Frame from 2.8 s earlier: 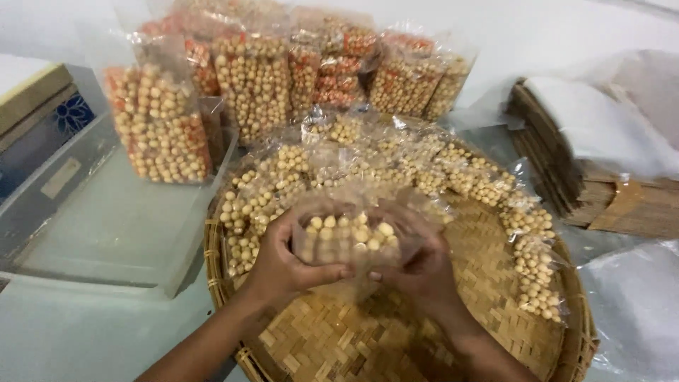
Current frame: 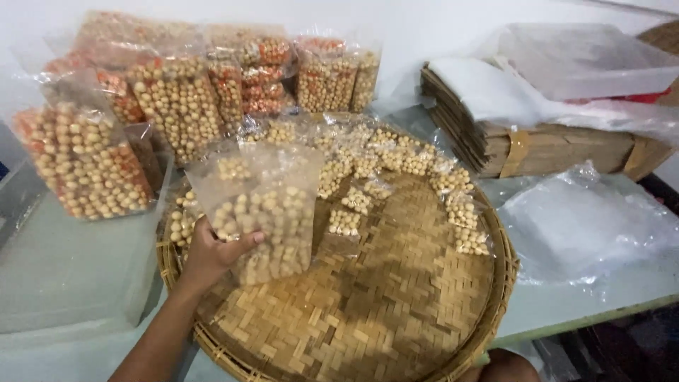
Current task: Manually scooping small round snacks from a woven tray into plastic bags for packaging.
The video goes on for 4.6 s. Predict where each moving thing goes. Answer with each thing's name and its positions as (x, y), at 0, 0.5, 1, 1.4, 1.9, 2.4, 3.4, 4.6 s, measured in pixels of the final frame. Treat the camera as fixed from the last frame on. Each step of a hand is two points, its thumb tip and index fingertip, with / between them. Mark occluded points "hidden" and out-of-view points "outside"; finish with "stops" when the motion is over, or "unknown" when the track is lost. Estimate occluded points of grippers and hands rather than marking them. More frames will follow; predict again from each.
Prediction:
left hand: (254, 243)/(241, 217) (258, 259)/(238, 214) (259, 252)/(252, 217) (247, 264)/(236, 225) (237, 280)/(227, 228) (260, 257)/(251, 227) (256, 258)/(250, 227) (260, 249)/(246, 225)

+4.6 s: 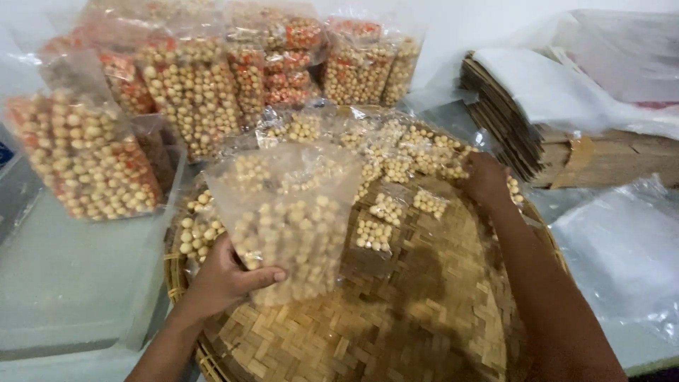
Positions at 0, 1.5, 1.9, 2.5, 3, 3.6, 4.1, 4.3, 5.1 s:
large clear plastic bag of snacks: (286, 225) (275, 224) (285, 224) (299, 228) (301, 235) (305, 234) (299, 229) (300, 222) (255, 219)
small snack packet: hidden (425, 188) (432, 186) (334, 136) (295, 209) hidden hidden hidden hidden
left hand: (285, 271)/(269, 237) (280, 276)/(271, 241) (285, 273)/(269, 246) (295, 289)/(279, 231) (291, 297)/(285, 237) (290, 298)/(286, 239) (289, 297)/(283, 234) (294, 285)/(281, 228) (263, 265)/(246, 227)
right hand: (454, 182)/(467, 170) (436, 191)/(435, 189) (446, 185)/(442, 186) (350, 145)/(321, 126) (315, 218)/(312, 212) (309, 215)/(291, 211) (294, 183)/(286, 183) (346, 118)/(339, 107) (409, 188)/(406, 165)

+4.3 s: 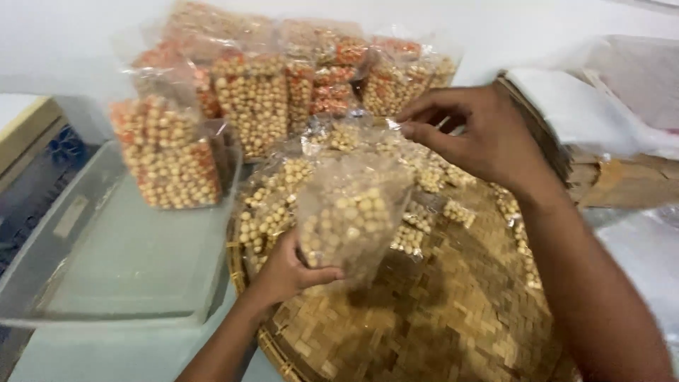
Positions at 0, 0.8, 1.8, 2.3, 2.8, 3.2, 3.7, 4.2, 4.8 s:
large clear plastic bag of snacks: (350, 220) (303, 215) (303, 222) (305, 224) (304, 223) (300, 220) (311, 221) (329, 226) (330, 231)
small snack packet: hidden (441, 175) (439, 185) (430, 187) (418, 188) (431, 193) (425, 193) (447, 163) (310, 199)
left hand: (346, 273)/(330, 225) (310, 256)/(294, 222) (305, 265)/(296, 223) (306, 266)/(298, 231) (306, 267)/(300, 235) (302, 265)/(295, 229) (310, 283)/(297, 231) (322, 283)/(308, 222) (322, 283)/(314, 220)
right hand: (406, 136)/(399, 126) (441, 197)/(438, 176) (446, 193)/(444, 193) (425, 200)/(415, 190) (430, 200)/(427, 185) (432, 203)/(438, 181) (421, 207)/(425, 197) (448, 176)/(455, 163) (312, 205)/(331, 200)

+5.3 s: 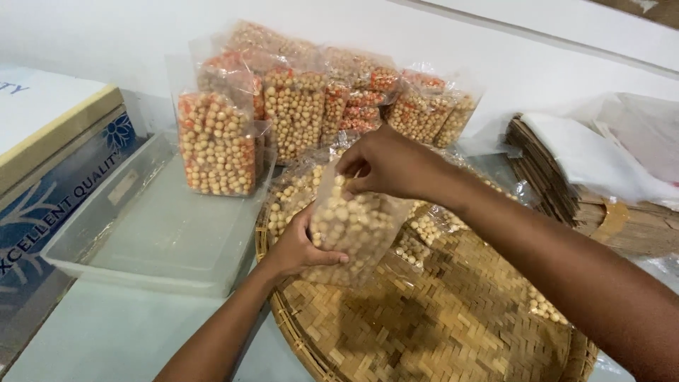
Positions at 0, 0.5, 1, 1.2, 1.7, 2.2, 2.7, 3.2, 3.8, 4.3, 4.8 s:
large clear plastic bag of snacks: (355, 225) (352, 227) (358, 234) (361, 238) (357, 244) (362, 242) (362, 242) (362, 243) (381, 232) (391, 228) (438, 234)
left hand: (342, 263)/(340, 207) (353, 263)/(310, 168) (360, 239)/(379, 195) (354, 242)/(369, 211) (346, 243)/(352, 219) (352, 239)/(367, 216) (334, 237)/(329, 213) (336, 232)/(324, 215) (352, 240)/(349, 205) (403, 234)/(378, 192) (440, 229)/(427, 212)
right hand: (349, 191)/(339, 180) (355, 193)/(344, 187) (390, 204)/(389, 201) (381, 199)/(380, 200) (379, 201)/(358, 206) (389, 202)/(394, 207) (386, 201)/(373, 202) (386, 207)/(371, 207) (398, 229)/(416, 129) (397, 244)/(407, 198) (447, 242)/(452, 219)

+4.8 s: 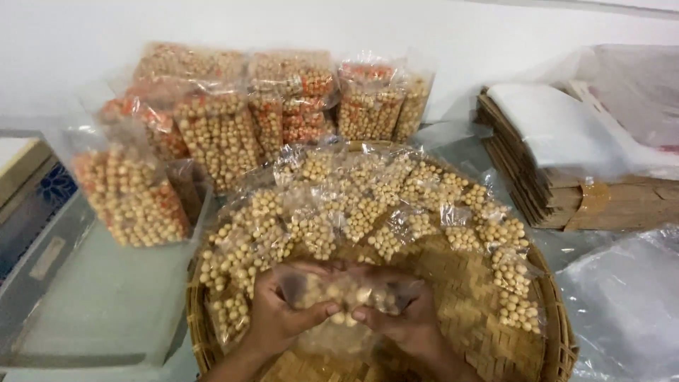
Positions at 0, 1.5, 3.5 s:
large clear plastic bag of snacks: (343, 305) (345, 303) (308, 303)
left hand: (339, 303)/(330, 277) (333, 286)/(327, 280) (297, 269)/(293, 263)
right hand: (356, 311)/(361, 280) (400, 312)/(397, 260) unknown

